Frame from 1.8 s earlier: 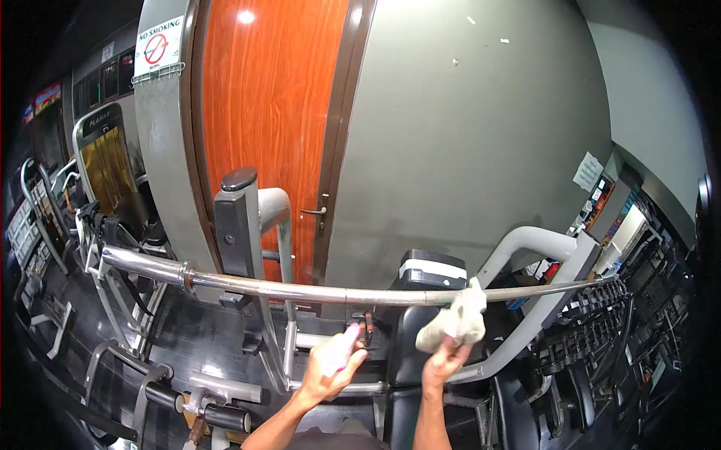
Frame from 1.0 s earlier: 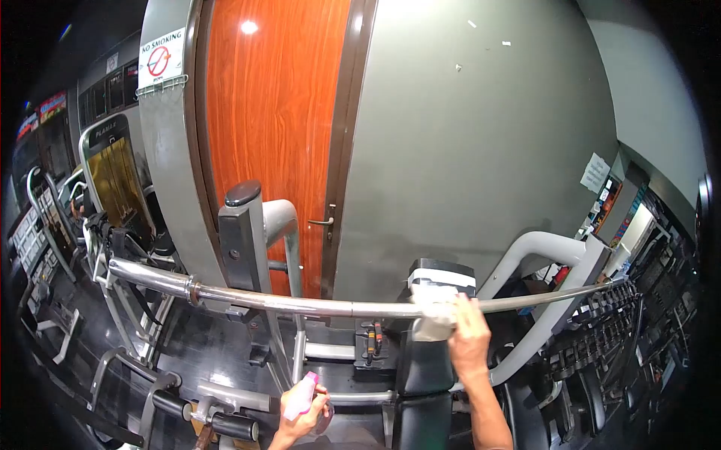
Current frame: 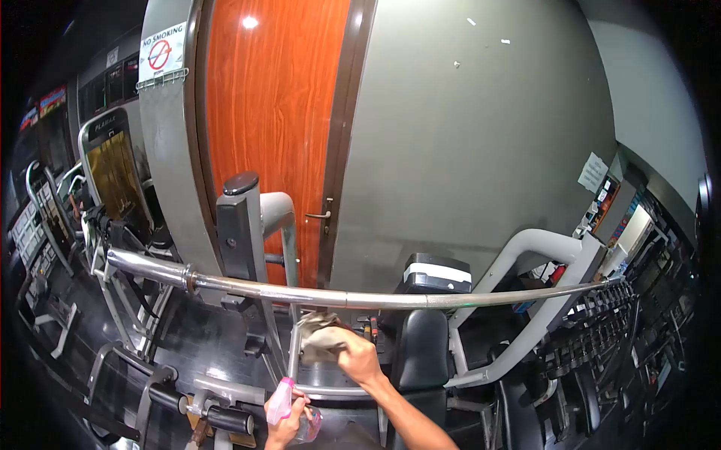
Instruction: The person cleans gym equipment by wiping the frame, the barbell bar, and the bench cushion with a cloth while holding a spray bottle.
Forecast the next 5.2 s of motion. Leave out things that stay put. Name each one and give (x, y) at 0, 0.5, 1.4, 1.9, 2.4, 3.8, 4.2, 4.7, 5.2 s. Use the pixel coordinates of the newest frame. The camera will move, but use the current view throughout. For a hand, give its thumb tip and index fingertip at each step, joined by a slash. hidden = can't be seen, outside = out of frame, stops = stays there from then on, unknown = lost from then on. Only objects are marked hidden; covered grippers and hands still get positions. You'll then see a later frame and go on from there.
off-white cleaning cloth: (320, 336) (344, 326) (417, 329) (404, 322) (382, 309) (379, 295) (385, 323) (380, 295) (382, 303)
pink spray bottle: (290, 409) (302, 408) (304, 393) (301, 395) (300, 400) (288, 405) (282, 406) (291, 397) (294, 404)
left hand: (303, 398)/(302, 393) (312, 398)/(313, 394) (318, 387)/(317, 381) (314, 388)/(313, 382) (314, 393)/(314, 386) (300, 396)/(299, 391) (292, 396)/(293, 392) (306, 392)/(305, 386) (310, 397)/(309, 391)
right hand: (338, 341)/(330, 326) (373, 314)/(356, 305) (446, 324)/(430, 305) (432, 296)/(418, 279) (387, 310)/(392, 288) (395, 293)/(386, 289) (398, 307)/(388, 308) (386, 296)/(398, 288) (394, 288)/(400, 289)

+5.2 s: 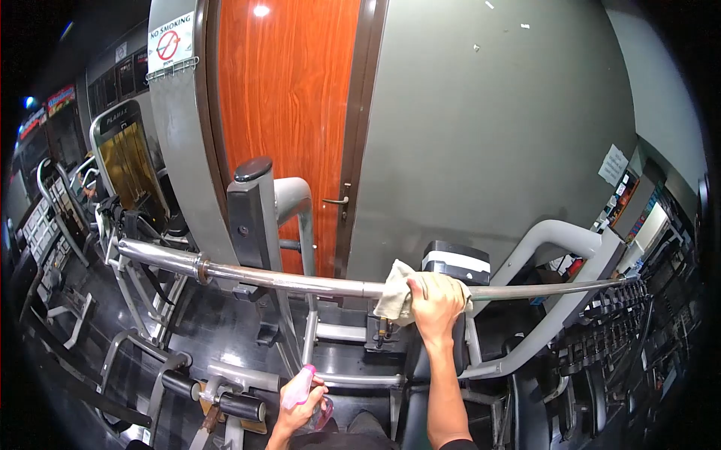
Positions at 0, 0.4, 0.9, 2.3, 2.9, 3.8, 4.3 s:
off-white cleaning cloth: (400, 294) (433, 322) (293, 292) (435, 301) (432, 287) (510, 311) (456, 306)
pink spray bottle: (305, 396) (295, 396) (304, 395) (323, 388) (364, 364) (390, 397) (408, 396)
left hand: (322, 389)/(321, 383) (309, 386)/(308, 380) (317, 386)/(317, 380) (336, 382)/(336, 375) (379, 359)/(378, 353) (404, 388)/(401, 382) (423, 388)/(420, 382)
right hand: (412, 278)/(419, 280) (452, 306)/(440, 296) (304, 291)/(304, 272) (448, 301)/(440, 295) (433, 283)/(443, 281) (505, 307)/(509, 299) (465, 313)/(458, 300)

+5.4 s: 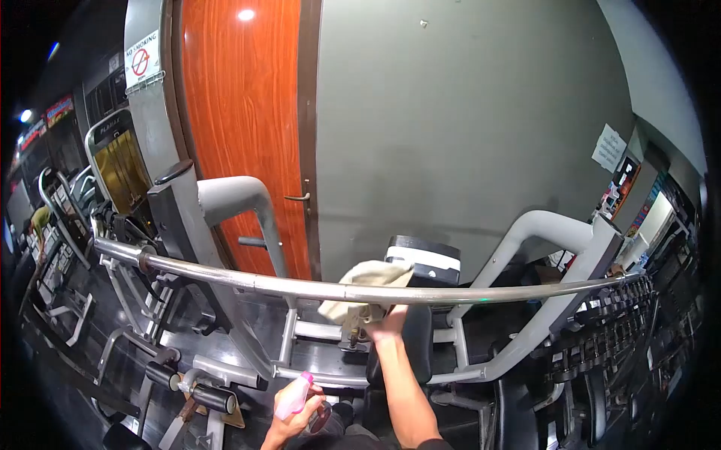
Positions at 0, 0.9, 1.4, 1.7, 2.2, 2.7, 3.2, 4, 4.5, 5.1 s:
off-white cleaning cloth: (367, 283) (341, 314) (328, 303) (351, 328) (320, 329) (301, 329) (275, 287) (348, 323) (334, 284) (243, 290)
pink spray bottle: (301, 403) (274, 412) (270, 408) (267, 399) (262, 405) (257, 412) (255, 411) (272, 398) (258, 398) (236, 388)
left hand: (321, 399)/(318, 391) (290, 404)/(288, 397) (285, 401)/(283, 394) (283, 393)/(281, 387) (276, 397)/(274, 391) (269, 405)/(266, 399) (267, 404)/(265, 397) (285, 393)/(285, 386) (271, 391)/(272, 386) (250, 382)/(250, 377)
right hand: (397, 289)/(377, 280) (375, 299)/(351, 292) (362, 286)/(338, 283) (387, 300)/(363, 291) (331, 305)/(319, 297) (332, 324)/(307, 313) (296, 276)/(269, 275) (348, 345)/(334, 325) (330, 284)/(332, 268) (258, 295)/(250, 276)

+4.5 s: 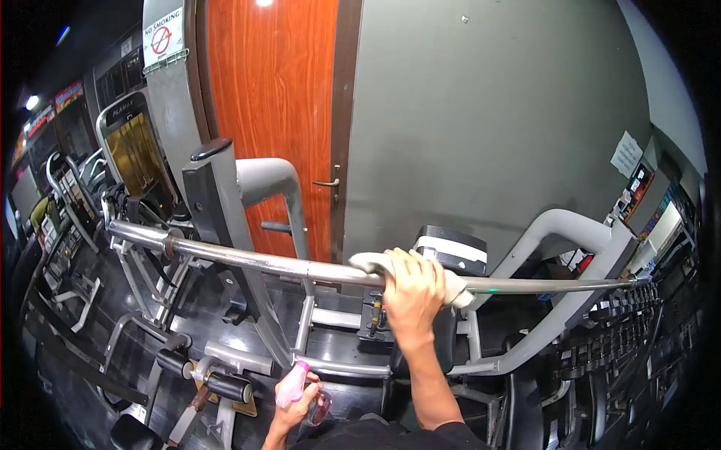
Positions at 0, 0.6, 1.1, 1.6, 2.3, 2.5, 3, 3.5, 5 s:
off-white cleaning cloth: (394, 272) (299, 278) (407, 274) (410, 337) (422, 308) (434, 305) (408, 300) (412, 297) (426, 313)
pink spray bottle: (301, 391) (276, 382) (297, 377) (284, 385) (280, 386) (284, 387) (281, 386) (278, 385) (281, 379)
left hand: (316, 384)/(315, 378) (292, 376)/(292, 370) (314, 377)/(316, 370) (301, 385)/(302, 379) stops
right hand: (390, 272)/(394, 255) (316, 284)/(308, 263) (414, 288)/(417, 258) (431, 337)/(436, 317) (440, 302)/(444, 282) (449, 274)/(451, 259) (407, 291)/(418, 262) (423, 263)/(429, 262) (451, 304)/(438, 292)

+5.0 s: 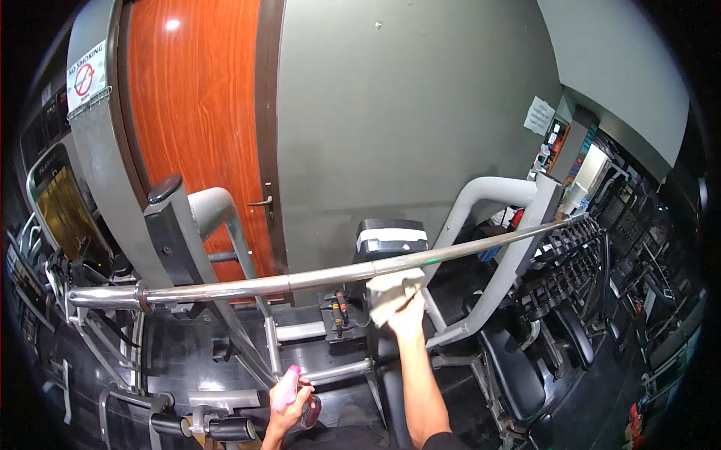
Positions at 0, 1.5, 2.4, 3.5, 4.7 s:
off-white cleaning cloth: (394, 294) (371, 295) (396, 238) (397, 307) (391, 287)
pink spray bottle: (293, 395) (311, 397) (346, 385) (364, 384) (302, 387)
left hand: (309, 389)/(307, 382) (331, 395)/(328, 385) (363, 376)/(359, 372) (377, 374)/(373, 370) (317, 377)/(312, 371)
right hand: (414, 279)/(399, 273) (391, 287)/(379, 279) (405, 257)/(403, 244) (426, 301)/(405, 294) (391, 286)/(388, 281)

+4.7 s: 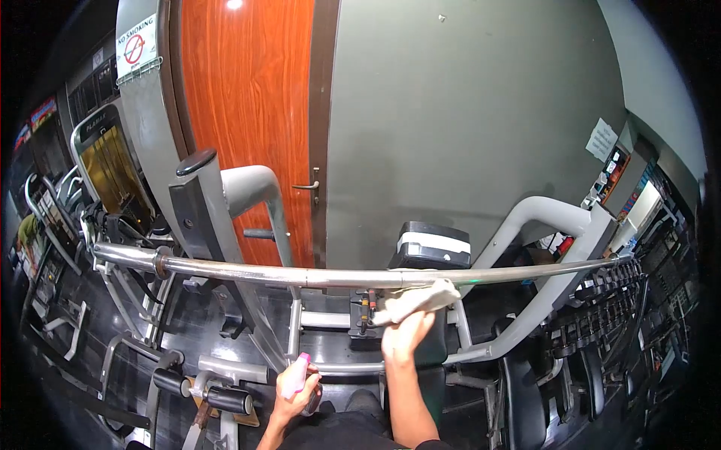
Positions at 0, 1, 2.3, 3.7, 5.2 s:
off-white cleaning cloth: (417, 301) (331, 314) (456, 346) (444, 280) (448, 304)
pink spray bottle: (300, 382) (316, 374) (372, 346) (410, 314) (396, 310)
left hand: (317, 376)/(315, 369) (330, 368)/(330, 362) (390, 331)/(387, 331) (419, 314)/(414, 316) (407, 313)/(404, 311)
right hand: (418, 301)/(415, 294) (343, 312)/(337, 308) (469, 340)/(465, 336) (440, 290)/(443, 281) (448, 304)/(450, 304)

